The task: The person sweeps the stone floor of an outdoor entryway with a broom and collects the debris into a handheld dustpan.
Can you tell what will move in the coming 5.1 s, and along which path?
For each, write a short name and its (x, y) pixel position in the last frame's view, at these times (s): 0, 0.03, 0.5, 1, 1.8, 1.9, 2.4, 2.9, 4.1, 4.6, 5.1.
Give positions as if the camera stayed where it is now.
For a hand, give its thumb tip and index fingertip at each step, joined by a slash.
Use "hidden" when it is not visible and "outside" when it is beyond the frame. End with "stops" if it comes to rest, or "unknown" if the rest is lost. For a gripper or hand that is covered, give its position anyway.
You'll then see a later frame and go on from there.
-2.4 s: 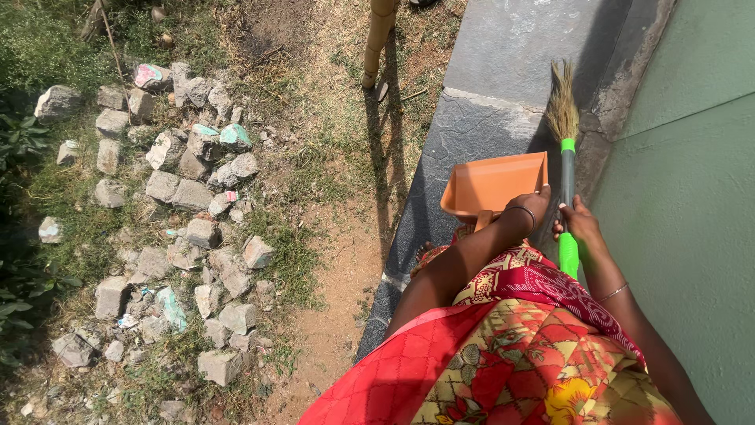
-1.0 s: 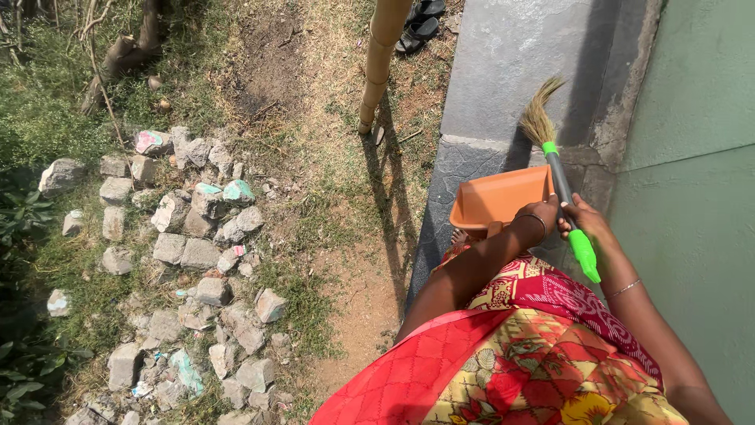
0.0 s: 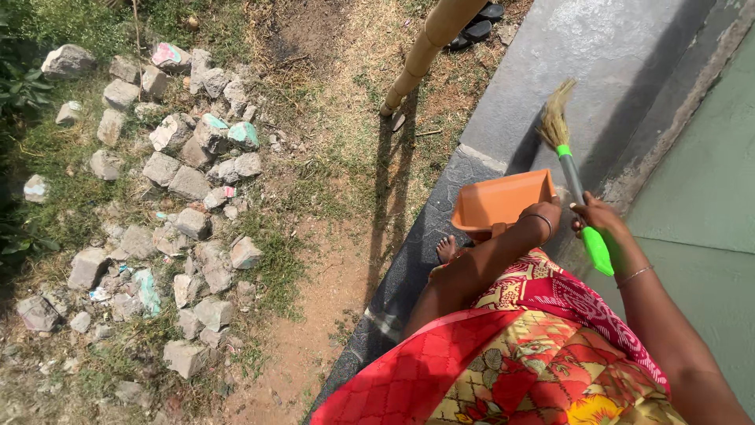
grass broom with green and grey handle: (567, 164) (562, 164) (547, 170) (550, 243) (396, 365) (391, 393) outside (393, 415) outside outside outside
orange plastic dustpan: (504, 203) (503, 203) (489, 218) (473, 268) (437, 374) (433, 385) (425, 424) (436, 411) outside outside outside
left hand: (558, 201)/(548, 205) (556, 199)/(548, 204) (541, 216)/(533, 200) (519, 248)/(512, 243) (445, 332)/(443, 331) (437, 345)/(432, 344) (413, 386)/(400, 387) (415, 377)/(408, 381) (418, 411)/(419, 410) outside outside
right hand: (569, 204)/(574, 196) (568, 205)/(574, 193) (575, 218)/(573, 207) (576, 260)/(575, 271) (500, 359)/(475, 339) (484, 370)/(459, 354) (459, 369)/(439, 367) (431, 366)/(409, 365) (427, 417)/(413, 414) outside outside

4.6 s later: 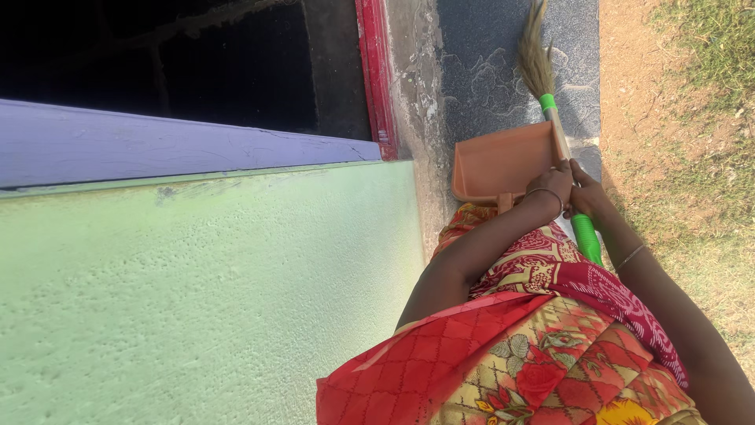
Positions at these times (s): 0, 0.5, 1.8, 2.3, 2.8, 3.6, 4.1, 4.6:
grass broom with green and grey handle: (552, 116) (535, 105) (472, 89) (492, 50) (470, 34) outside outside outside
orange plastic dustpan: (505, 164) (494, 151) (469, 129) (479, 108) (465, 76) (486, 9) outside outside
left hand: (565, 193)/(560, 163) (549, 177)/(545, 153) (526, 151)/(523, 133) (525, 141)/(530, 111) (520, 95)/(516, 62) (549, 27)/outside outside outside
right hand: (562, 184)/(571, 163) (547, 168)/(557, 150) (504, 166)/(509, 167) (505, 152)/(514, 131) (503, 112)/(504, 103) (548, 18)/outside outside outside

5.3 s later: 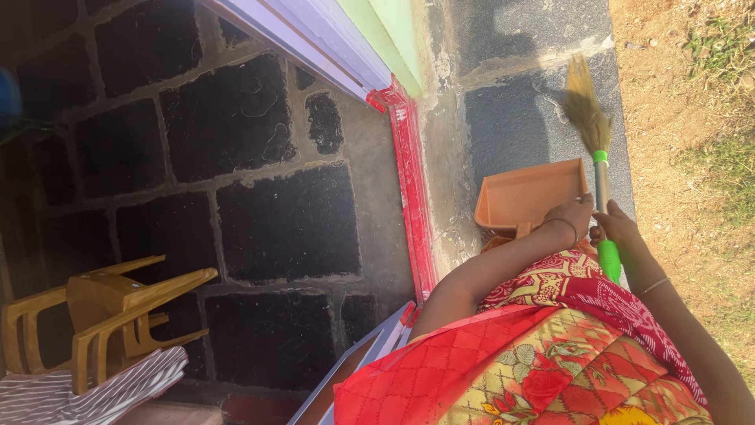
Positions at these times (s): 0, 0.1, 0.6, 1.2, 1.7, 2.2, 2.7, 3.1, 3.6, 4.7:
grass broom with green and grey handle: (600, 169) (604, 157) (558, 110) (628, 83) (621, 111) (605, 69) (610, 51) (574, 17) (552, 22) outside
orange plastic dustpan: (531, 197) (535, 190) (534, 163) (551, 154) (555, 155) (562, 132) (535, 92) (523, 67) (499, 58) (486, 6)
left hand: (587, 214)/(585, 200) (593, 215)/(590, 195) (600, 170)/(591, 152) (612, 157)/(606, 141) (616, 156)/(608, 136) (631, 130)/(620, 123) (595, 89)/(590, 77) (585, 65)/(578, 54) (556, 57)/(552, 41) (542, 3)/outside
right hand: (591, 211)/(599, 199) (595, 207)/(609, 189) (597, 177)/(594, 161) (630, 148)/(642, 124) (641, 159)/(641, 142) (632, 137)/(633, 114) (623, 97)/(624, 86) (593, 80)/(596, 63) (567, 74)/(576, 62) (554, 34)/(554, 21)

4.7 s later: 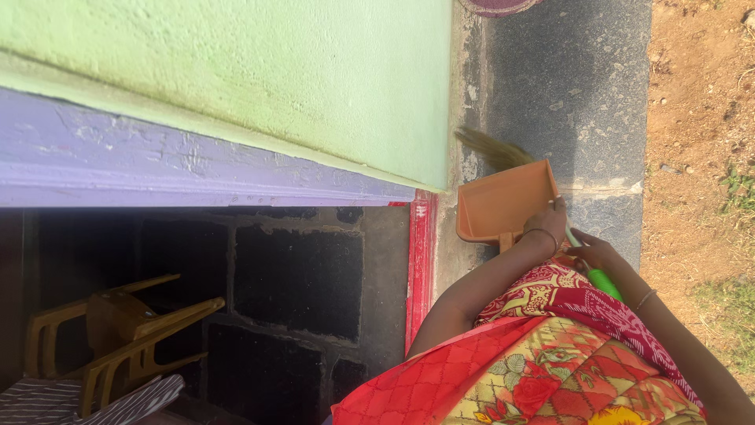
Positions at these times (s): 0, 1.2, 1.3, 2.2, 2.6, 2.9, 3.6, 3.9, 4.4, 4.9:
grass broom with green and grey handle: (519, 157) (595, 95) (592, 81) (519, 79) (566, 42) (585, 25) outside outside outside outside
orange plastic dustpan: (506, 203) (532, 132) (524, 121) (485, 116) (507, 96) (528, 58) (568, 10) outside outside outside
left hand: (558, 222)/(556, 197) (580, 154)/(582, 131) (573, 141)/(574, 116) (536, 126)/(533, 100) (559, 102)/(558, 82) (583, 66)/(580, 47) (617, 30)/(621, 15) (620, 13)/(627, 2) outside outside
right hand: (565, 252)/(569, 230) (583, 156)/(599, 138) (576, 149)/(592, 127) (534, 136)/(538, 124) (558, 99)/(569, 89) (578, 67)/(586, 57) outside outside/(629, 3) outside outside

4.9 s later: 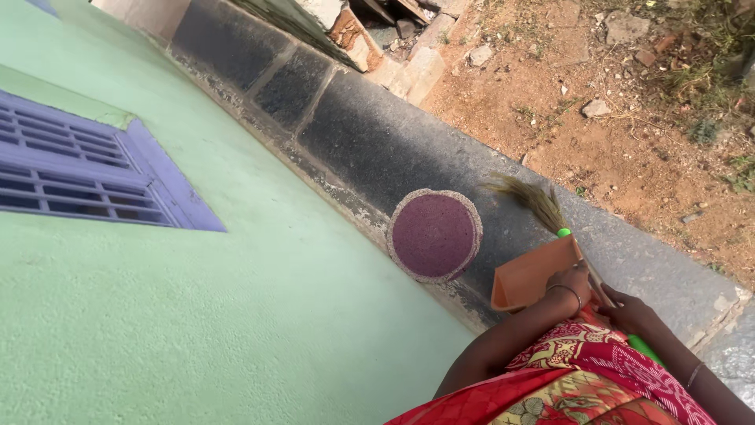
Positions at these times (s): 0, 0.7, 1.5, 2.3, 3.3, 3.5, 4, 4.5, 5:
grass broom with green and grey handle: (565, 234) (653, 286) (566, 388) (560, 388) outside (620, 409) outside outside outside
orange plastic dustpan: (534, 274) (590, 244) (571, 259) (570, 276) (599, 356) (599, 350) (616, 371) (653, 378) (723, 379)
left hand: (589, 283)/(583, 262) (627, 283)/(642, 261) (563, 295)/(587, 299) (562, 317)/(584, 310) (566, 390)/(579, 389) (566, 386)/(587, 390) (586, 405)/(604, 410) (595, 386)/(626, 404) (661, 395)/(681, 401)
right hand: (590, 308)/(596, 279) (617, 342)/(642, 330) (533, 365)/(527, 371) (526, 359)/(525, 366) (572, 385)/(583, 399) (579, 382)/(587, 390) (588, 400)/(594, 421) (607, 397)/(613, 414) (699, 422)/outside

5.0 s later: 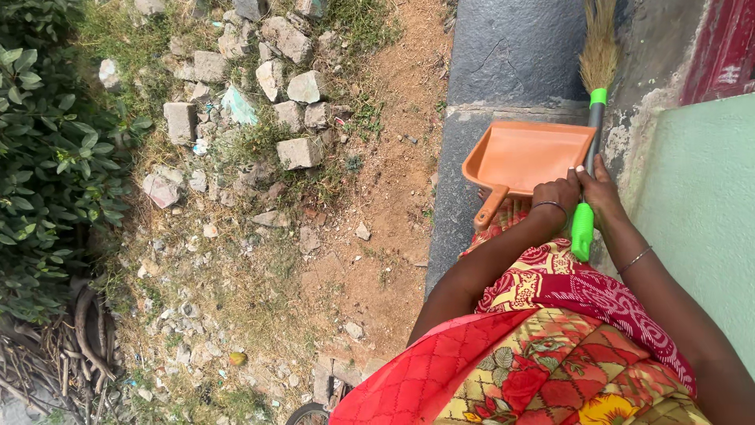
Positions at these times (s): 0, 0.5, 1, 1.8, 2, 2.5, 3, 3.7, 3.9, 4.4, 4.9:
grass broom with green and grey handle: (597, 110) (600, 73) (597, 58) (633, 16) (639, 14) (644, 11) outside outside outside outside outside
orange plastic dustpan: (527, 158) (530, 131) (529, 120) (554, 86) (552, 86) (552, 72) (581, 45) (575, 15) (575, 13) (557, 2) outside
left hand: (572, 190)/(567, 171) (578, 177)/(578, 150) (583, 164)/(584, 129) (614, 113)/(615, 88) (609, 118)/(612, 90) (611, 98)/(613, 73) (639, 80)/(641, 66) (625, 50)/(638, 24) (629, 48)/(639, 23) (618, 30)/(619, 15) (601, 25)/(606, 8)
right hand: (578, 167)/(596, 154) (584, 149)/(603, 133) (594, 128)/(603, 115) (622, 84)/(622, 79) (615, 89)/(628, 67) (635, 84)/(636, 73) (643, 66)/(662, 49) (629, 71)/(645, 43) (619, 59)/(636, 47) (615, 42)/(635, 6) (591, 16)/outside

